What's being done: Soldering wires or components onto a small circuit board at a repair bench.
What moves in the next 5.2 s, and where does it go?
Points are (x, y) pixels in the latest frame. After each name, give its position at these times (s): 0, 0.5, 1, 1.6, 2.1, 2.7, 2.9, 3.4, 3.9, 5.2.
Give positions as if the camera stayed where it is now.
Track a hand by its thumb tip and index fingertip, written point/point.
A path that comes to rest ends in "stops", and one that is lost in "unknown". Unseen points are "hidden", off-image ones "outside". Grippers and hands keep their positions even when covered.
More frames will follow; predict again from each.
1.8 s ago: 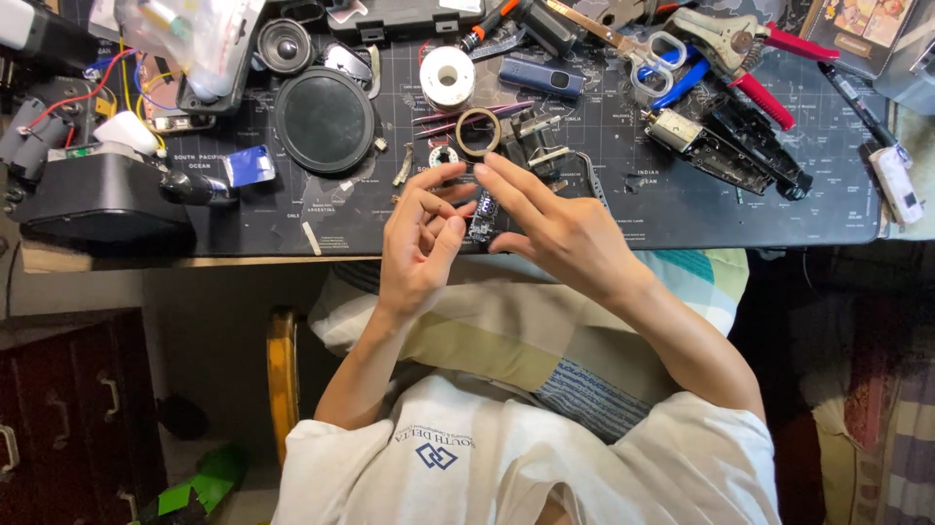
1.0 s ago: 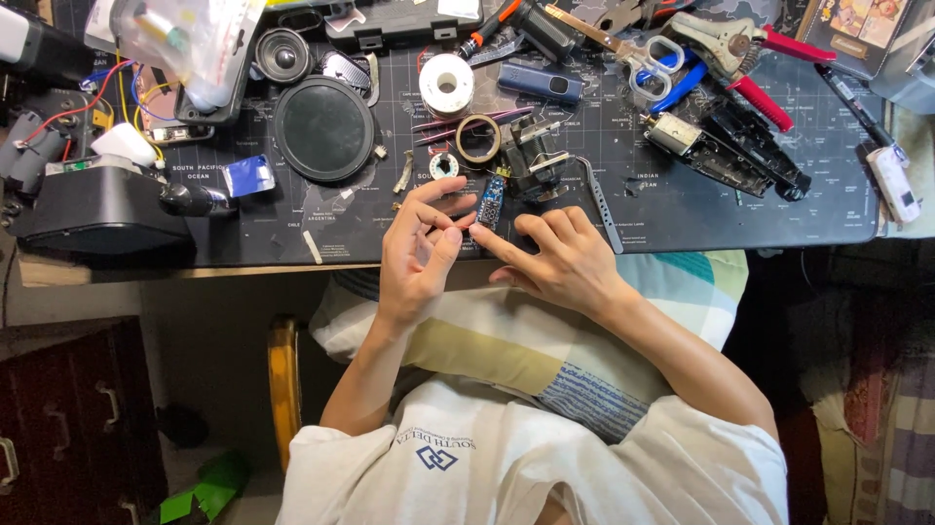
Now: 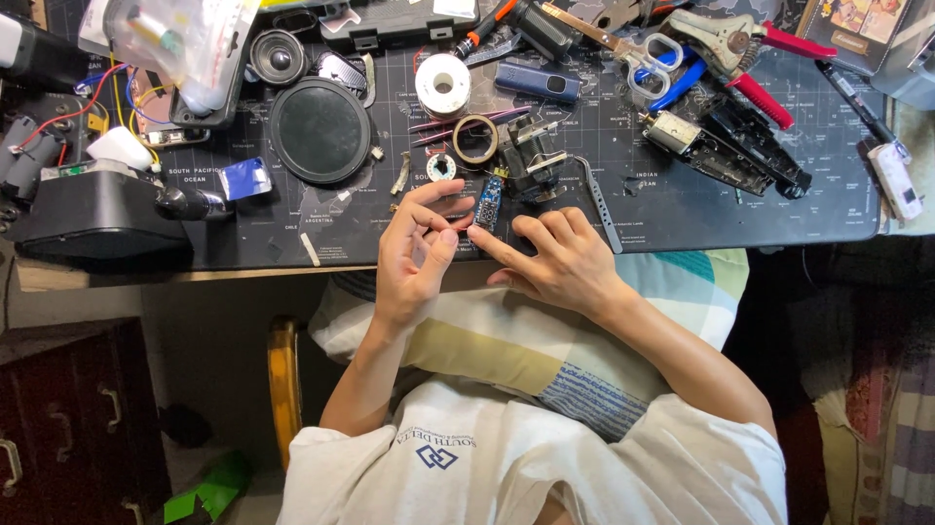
small blue circuit board with battery: (489, 206) (487, 207) (489, 206) (489, 205) (489, 205) (486, 208) (485, 209) (488, 209) (479, 211) (474, 241)
left hand: (452, 231)/(453, 233) (453, 230)/(452, 233) (454, 231)/(453, 233) (454, 231)/(453, 234) (454, 231)/(453, 233) (453, 230)/(451, 233) (452, 230)/(453, 234) (473, 241)/(470, 243) (438, 216)/(435, 222) (437, 220)/(435, 223)
right hand: (486, 277)/(472, 232) (485, 279)/(472, 240) (482, 282)/(469, 233) (479, 276)/(466, 225) (480, 278)/(467, 234) (480, 252)/(476, 254) (481, 250)/(477, 255) (506, 226)/(501, 216) (487, 230)/(488, 207) (473, 249)/(467, 223)

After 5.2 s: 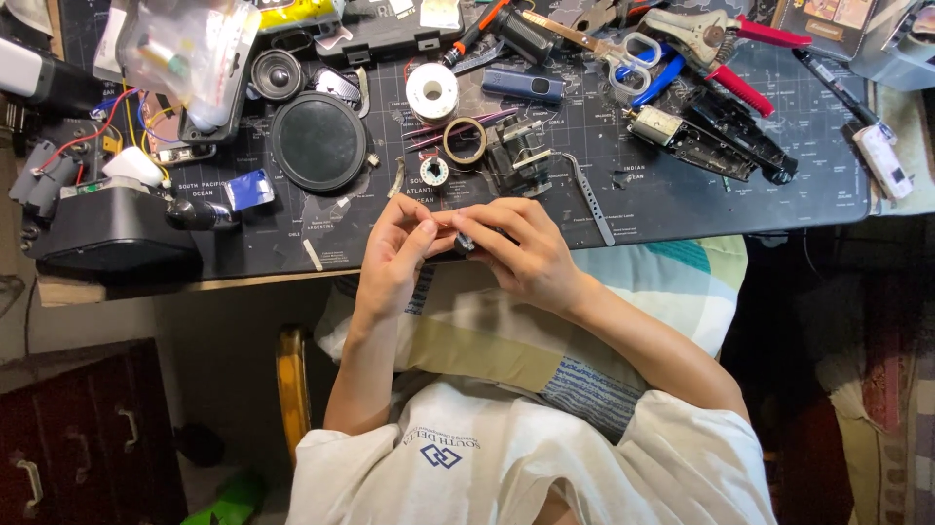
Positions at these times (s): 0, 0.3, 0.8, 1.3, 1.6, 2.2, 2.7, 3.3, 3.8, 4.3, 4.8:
small blue circuit board with battery: (465, 239) (483, 295) (584, 516) outside outside outside outside (596, 316) (540, 228) (534, 217) (540, 220)
left hand: (429, 221)/(428, 224) (440, 277)/(441, 285) (520, 494)/(517, 467) outside/(525, 512) outside outside (521, 507)/outside (504, 312)/(497, 315) (506, 246)/(497, 254) (506, 233)/(504, 241) (514, 230)/(510, 236)
right hand: (464, 246)/(456, 221) (529, 320)/(513, 304) (628, 467)/(620, 478) outside outside outside outside (606, 327)/(603, 311) (539, 230)/(552, 191) (541, 223)/(546, 193) (545, 228)/(553, 200)

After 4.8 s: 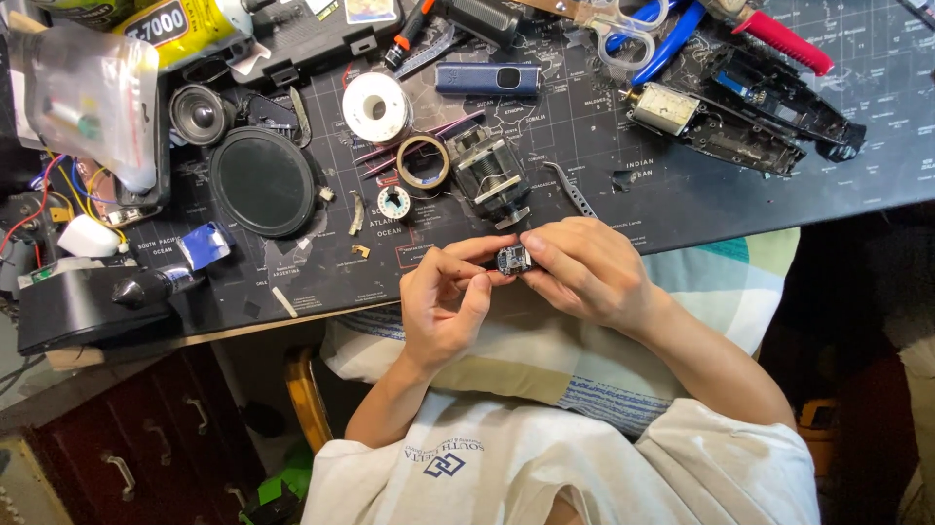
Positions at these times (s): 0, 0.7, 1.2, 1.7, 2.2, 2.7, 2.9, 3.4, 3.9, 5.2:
small blue circuit board with battery: (514, 260) (524, 257) (535, 256) (540, 250) stops
black soldering iron: hidden hidden hidden hidden hidden (729, 351) (663, 350) (614, 353) (599, 349) (595, 347)
right hand: (521, 268)/(524, 242) (535, 276)/(546, 247) (641, 266)/(714, 215) outside outside (773, 365)/(722, 362) (692, 375)/(708, 354) (632, 384)/(649, 373) (609, 382)/(626, 363) (600, 379)/(622, 367)

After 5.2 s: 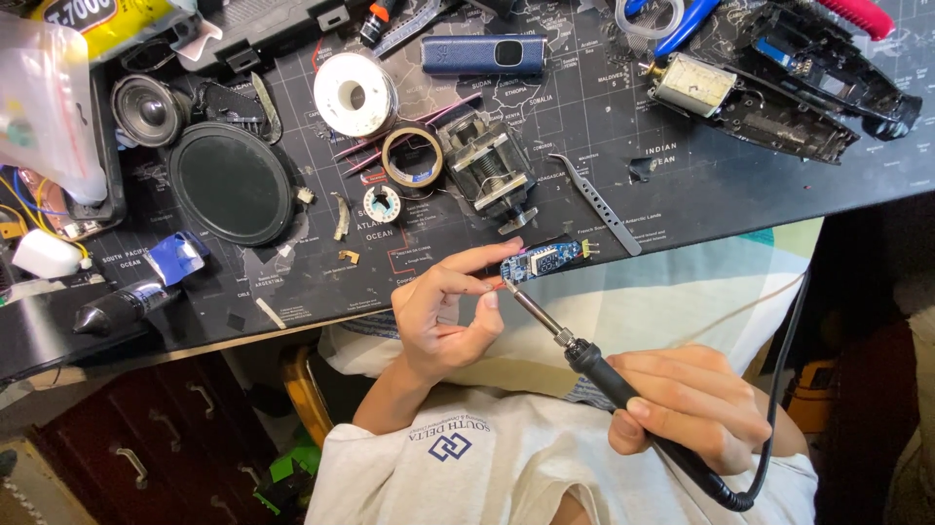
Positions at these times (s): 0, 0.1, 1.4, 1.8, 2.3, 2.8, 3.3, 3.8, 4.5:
black soldering iron: (614, 385) (613, 385) (612, 387) (616, 386) (620, 388) (614, 387) (617, 383) (618, 381) (659, 403)
right hand: (618, 414)/(643, 402) (618, 414)/(644, 402) (620, 419)/(643, 405) (621, 414)/(646, 403) (627, 420)/(651, 406) (620, 416)/(644, 404) (625, 414)/(647, 398) (623, 413)/(644, 399) (653, 432)/(689, 420)

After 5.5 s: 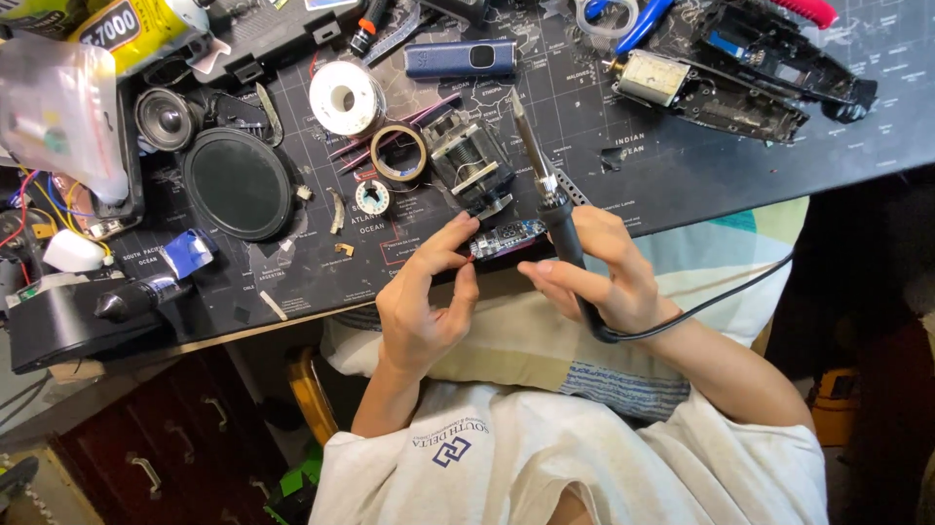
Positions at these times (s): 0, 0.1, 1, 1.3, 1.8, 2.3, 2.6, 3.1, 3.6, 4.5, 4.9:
small blue circuit board with battery: (508, 239) (506, 238) (519, 261) (515, 256) (531, 235) (483, 233) (513, 186) (503, 177) (464, 180) (461, 183) (473, 179)
black soldering iron: (561, 226) (558, 225) (586, 252) (577, 239) (576, 200) (541, 159) (583, 84) (563, 90) (502, 89) (447, 276) (475, 271)
left hand: (471, 258)/(468, 264) (469, 256)/(466, 262) (458, 252)/(447, 247) (416, 251)/(407, 247) (396, 263)/(387, 255) (471, 260)/(432, 202) (470, 205)/(452, 184) (411, 244)/(412, 249) (404, 221)/(408, 242) (422, 243)/(431, 249) (412, 244)/(430, 260)
right hand: (533, 264)/(539, 268) (530, 252)/(530, 262) (551, 271)/(555, 290) (539, 267)/(546, 284) (548, 242)/(557, 247) (514, 239)/(541, 234) (529, 186)/(582, 164) (520, 180)/(564, 160) (483, 178)/(511, 150) (439, 293)/(444, 330) (430, 276)/(448, 334)

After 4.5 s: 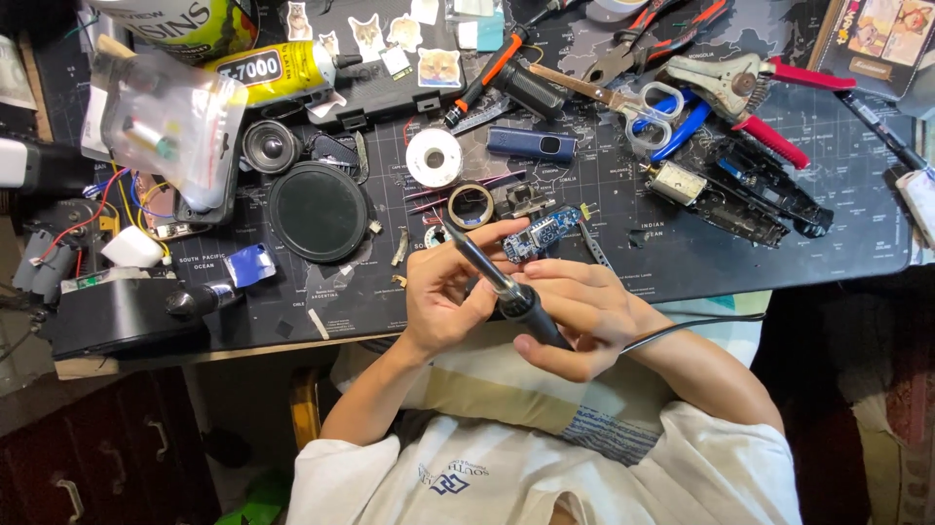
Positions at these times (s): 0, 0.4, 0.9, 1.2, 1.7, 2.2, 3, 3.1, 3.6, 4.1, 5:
black soldering iron: (523, 306) (551, 304) (660, 346) (655, 349) (629, 342) (619, 342) stops
left hand: (499, 276)/(499, 283) (493, 277)/(496, 293) (503, 266)/(497, 284) (508, 262)/(501, 277) stops
right hand: (512, 320)/(517, 351) (504, 305)/(529, 353) (695, 390)/(718, 366) (695, 378)/(703, 364) (659, 375)/(671, 354) (647, 376)/(654, 355) (640, 375)/(655, 359) (641, 376)/(656, 358) (640, 379)/(652, 363) stops

